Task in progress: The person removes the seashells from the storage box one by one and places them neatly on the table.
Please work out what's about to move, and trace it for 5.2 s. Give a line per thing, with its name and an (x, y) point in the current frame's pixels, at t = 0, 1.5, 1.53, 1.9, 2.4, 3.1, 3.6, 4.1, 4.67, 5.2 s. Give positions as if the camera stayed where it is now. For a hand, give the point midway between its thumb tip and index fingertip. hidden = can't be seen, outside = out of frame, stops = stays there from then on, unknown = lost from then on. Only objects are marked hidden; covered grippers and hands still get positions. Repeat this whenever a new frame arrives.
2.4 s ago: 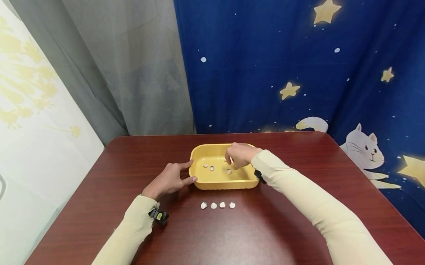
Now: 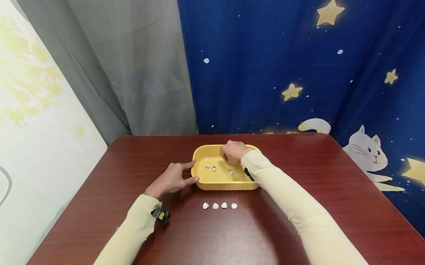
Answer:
small white seashell: hidden (233, 163) (233, 163) (235, 168) (238, 169) (243, 175) (246, 180) (247, 187) (246, 196) (245, 203)
right hand: (226, 161) (232, 165) (232, 165) (233, 168) (236, 171) (241, 177) (244, 182) (245, 189) (245, 197) (245, 204)

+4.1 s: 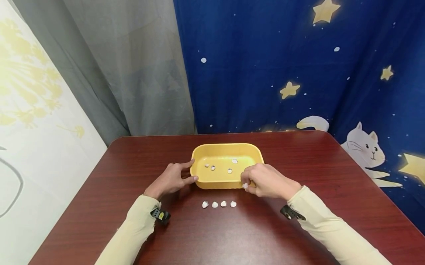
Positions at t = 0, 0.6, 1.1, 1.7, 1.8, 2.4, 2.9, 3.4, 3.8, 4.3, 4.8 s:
small white seashell: (246, 185) (245, 194) (244, 201) stops
right hand: (244, 188) (244, 196) (244, 202) (242, 203) (241, 203) (240, 203) (235, 189) (231, 176) (231, 172) (229, 172) (227, 170)

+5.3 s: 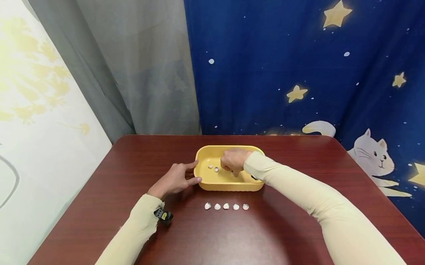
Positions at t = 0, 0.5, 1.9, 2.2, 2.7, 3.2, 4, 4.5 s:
small cream seashell: (232, 173) hidden (229, 170) (228, 175) (216, 195) (210, 213) (207, 217) (208, 217)
right hand: (231, 172) (230, 172) (226, 171) (224, 177) (213, 196) (205, 214) (202, 217) (209, 197)

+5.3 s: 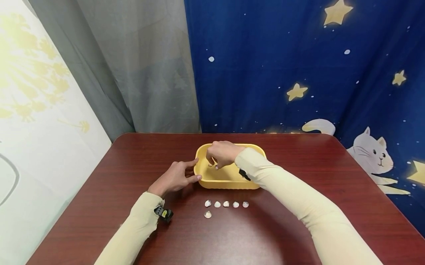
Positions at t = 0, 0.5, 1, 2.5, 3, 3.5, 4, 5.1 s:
small white seashell with dark edge: hidden hidden hidden (222, 174) (225, 210) (222, 214) (219, 214) (217, 215)
right hand: (211, 168) (212, 168) (214, 168) (218, 174) (221, 209) (213, 214) stops

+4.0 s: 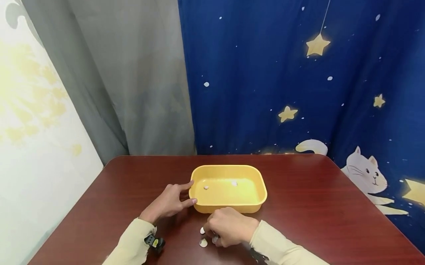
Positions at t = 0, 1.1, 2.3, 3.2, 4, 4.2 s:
right hand: (211, 241) (211, 243) (217, 188) (203, 186) (205, 184) (208, 181)

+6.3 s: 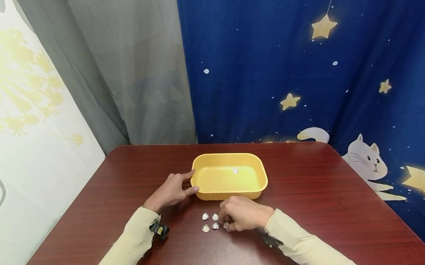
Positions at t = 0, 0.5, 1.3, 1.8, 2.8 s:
right hand: (222, 228) (220, 202) (226, 168) (233, 171) (228, 169)

